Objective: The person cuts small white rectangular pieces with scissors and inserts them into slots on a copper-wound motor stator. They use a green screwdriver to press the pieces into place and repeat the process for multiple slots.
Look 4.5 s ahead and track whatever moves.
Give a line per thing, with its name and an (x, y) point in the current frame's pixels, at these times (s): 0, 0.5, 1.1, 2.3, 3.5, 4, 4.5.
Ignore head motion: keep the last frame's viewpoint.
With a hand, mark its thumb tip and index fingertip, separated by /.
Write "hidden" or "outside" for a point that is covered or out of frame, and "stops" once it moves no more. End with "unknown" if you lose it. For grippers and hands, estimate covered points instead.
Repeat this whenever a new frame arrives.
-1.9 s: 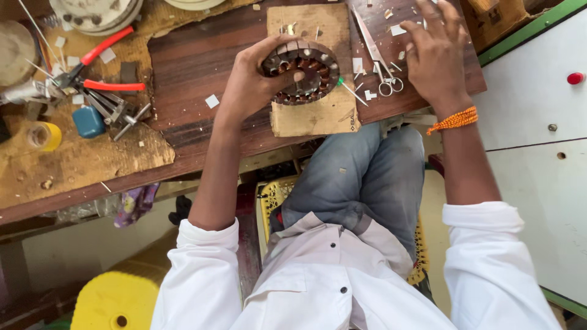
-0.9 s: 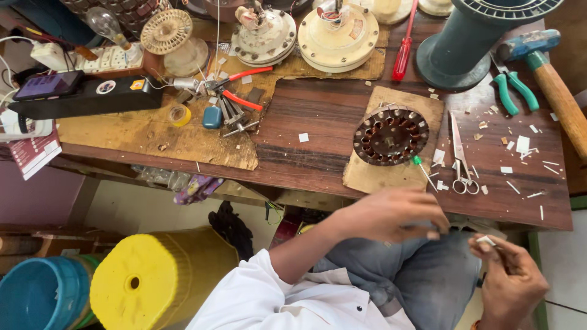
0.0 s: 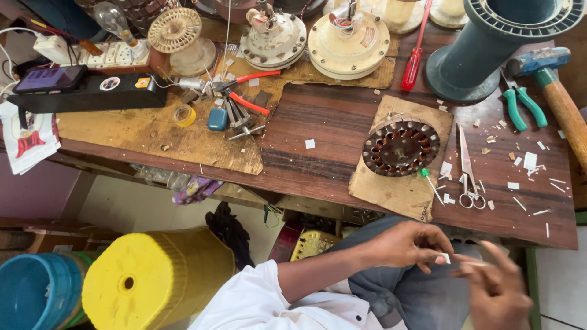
steel scissors: (467, 171) (467, 171) (481, 203) (423, 242) (515, 239) (519, 257) (521, 265)
small white insulation paper piece: (445, 258) (441, 265) (441, 237) (422, 215) (440, 232) (451, 244) (441, 234)
left hand: (445, 261)/(449, 255) (442, 271)/(447, 268) (435, 233)/(444, 230) (422, 209)/(424, 206) (440, 236)/(454, 216) (446, 251)/(456, 242) (444, 253)/(458, 254)
right hand: (469, 263)/(489, 243) (472, 200)/(498, 201) (483, 249)/(510, 226) (390, 309)/(385, 271) (442, 248)/(457, 229) (452, 256)/(466, 246) (453, 251)/(474, 247)

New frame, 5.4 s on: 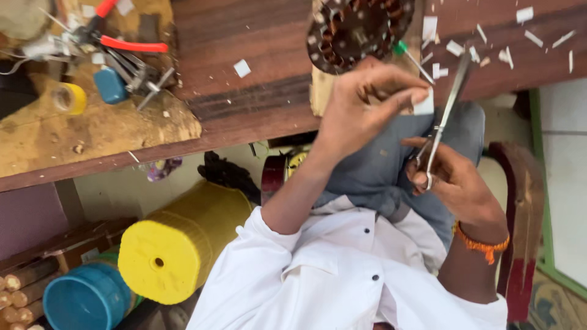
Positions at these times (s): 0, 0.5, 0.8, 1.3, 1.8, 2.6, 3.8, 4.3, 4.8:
steel scissors: (442, 124) (421, 151) (422, 151) (420, 150) (423, 148) (419, 149) (424, 153) (446, 135) (508, 35)
small white insulation paper piece: (423, 103) (413, 107) (414, 108) (408, 109) (410, 105) (422, 93) (420, 99) (412, 78) (420, 82)
left hand: (417, 100)/(419, 91) (413, 100)/(413, 96) (416, 98)/(413, 97) (411, 98)/(404, 99) (412, 93)/(410, 89) (415, 90)/(419, 83) (416, 96)/(419, 88) (403, 70)/(415, 62) (408, 79)/(411, 72)
right hand: (414, 179)/(407, 147) (408, 220)/(391, 178) (411, 218)/(395, 179) (408, 214)/(400, 184) (408, 204)/(405, 191) (396, 213)/(391, 178) (403, 216)/(403, 197) (432, 184)/(424, 167) (512, 75)/(537, 56)

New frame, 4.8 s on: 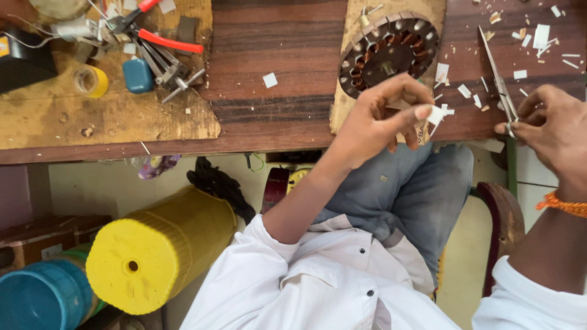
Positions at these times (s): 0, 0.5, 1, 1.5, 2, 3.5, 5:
steel scissors: (502, 90) (493, 76) stops
small white insulation paper piece: (437, 115) (439, 110) (458, 110) (457, 117) (456, 109) (467, 136) hidden
left hand: (427, 111)/(428, 105) (434, 108)/(434, 101) (445, 112)/(450, 109) (441, 119)/(446, 110) (443, 119)/(449, 101) (456, 142)/(458, 130) (431, 165)/(426, 156)
right hand: (503, 124)/(524, 112) (443, 113)/(452, 103) (458, 110)/(469, 106) (454, 113)/(470, 102) (461, 105)/(458, 108) (468, 129)/(475, 129) (450, 154)/(442, 155)

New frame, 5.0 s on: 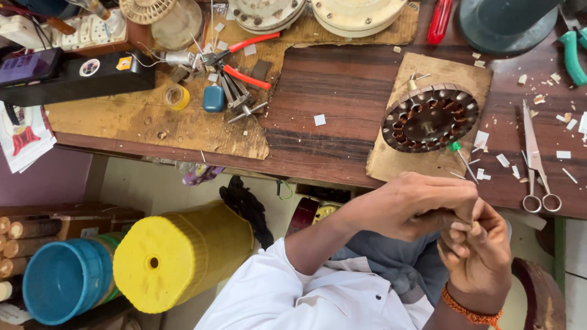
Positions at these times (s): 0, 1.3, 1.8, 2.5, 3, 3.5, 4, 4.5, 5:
copper-wound motor stator: (430, 119) (430, 119) (430, 119) (430, 119) (430, 119) (434, 120) (431, 135) stops
small white insulation paper piece: hidden (528, 210) (463, 169) (423, 147) (419, 158) (428, 162) stops
left hand: (455, 231)/(451, 220) (436, 164)/(435, 154) (426, 142)/(427, 134) (431, 140)/(434, 131) (453, 100)/(445, 62) (460, 129)/(478, 85) (445, 150)/(467, 116) (437, 153)/(460, 119) (436, 155)/(458, 118)
right hand: (478, 225)/(470, 224) (530, 217)/(526, 221) (472, 167)/(477, 175) (427, 148)/(435, 147) (424, 159)/(432, 155) (432, 164)/(443, 161) (429, 164)/(440, 161) (430, 163)/(440, 159) (429, 163)/(438, 156)

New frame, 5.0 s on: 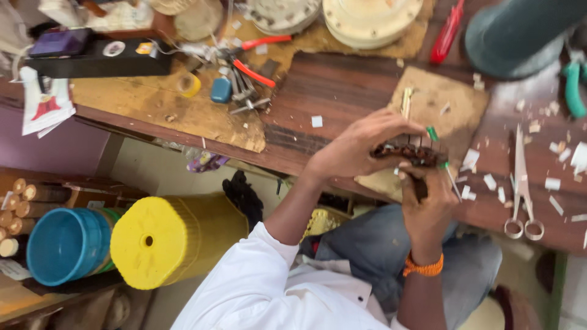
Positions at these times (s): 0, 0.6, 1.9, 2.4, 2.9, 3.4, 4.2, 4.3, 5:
small white insulation paper piece: (396, 171) (436, 191) (427, 156) (415, 153) (409, 153) (414, 146) (414, 159) (412, 157) (401, 152)
left hand: (404, 164)/(424, 130) (400, 167)/(420, 136) (408, 159)/(409, 133) (407, 155)/(408, 128) (411, 159)/(412, 133) (400, 147)/(405, 124) (412, 167)/(420, 137) (412, 167)/(420, 137) (403, 161)/(404, 129)
right hand: (402, 173)/(410, 167) (438, 185)/(453, 189) (433, 156)/(440, 157) (433, 160)/(422, 147) (426, 157)/(417, 148) (425, 145)/(428, 139) (423, 166)/(421, 157) (422, 169)/(418, 158) (414, 160)/(403, 152)

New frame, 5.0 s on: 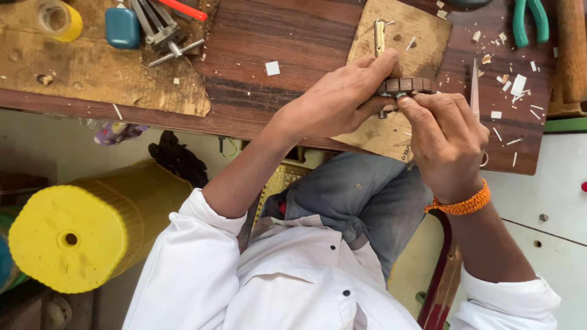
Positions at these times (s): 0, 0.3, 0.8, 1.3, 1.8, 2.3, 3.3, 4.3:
copper-wound motor stator: (398, 87) (392, 88) (390, 113) (379, 127) (391, 114) (399, 105) (404, 118) (406, 122)
small white insulation paper piece: (401, 96) (394, 97) (393, 124) (390, 125) (387, 125) (402, 111) hidden hidden
left hand: (394, 106)/(396, 68) (385, 103)/(386, 75) (382, 131)/(396, 102) (370, 153)/(378, 119) (398, 125)/(390, 98) (398, 124)/(390, 90) (401, 129)/(394, 106) (408, 134)/(402, 112)
right hand: (414, 105)/(406, 97) (396, 105)/(396, 98) (397, 131)/(405, 94) (394, 148)/(387, 102) (390, 132)/(403, 86) (403, 119)/(410, 87) (405, 131)/(417, 106) (415, 130)/(426, 111)

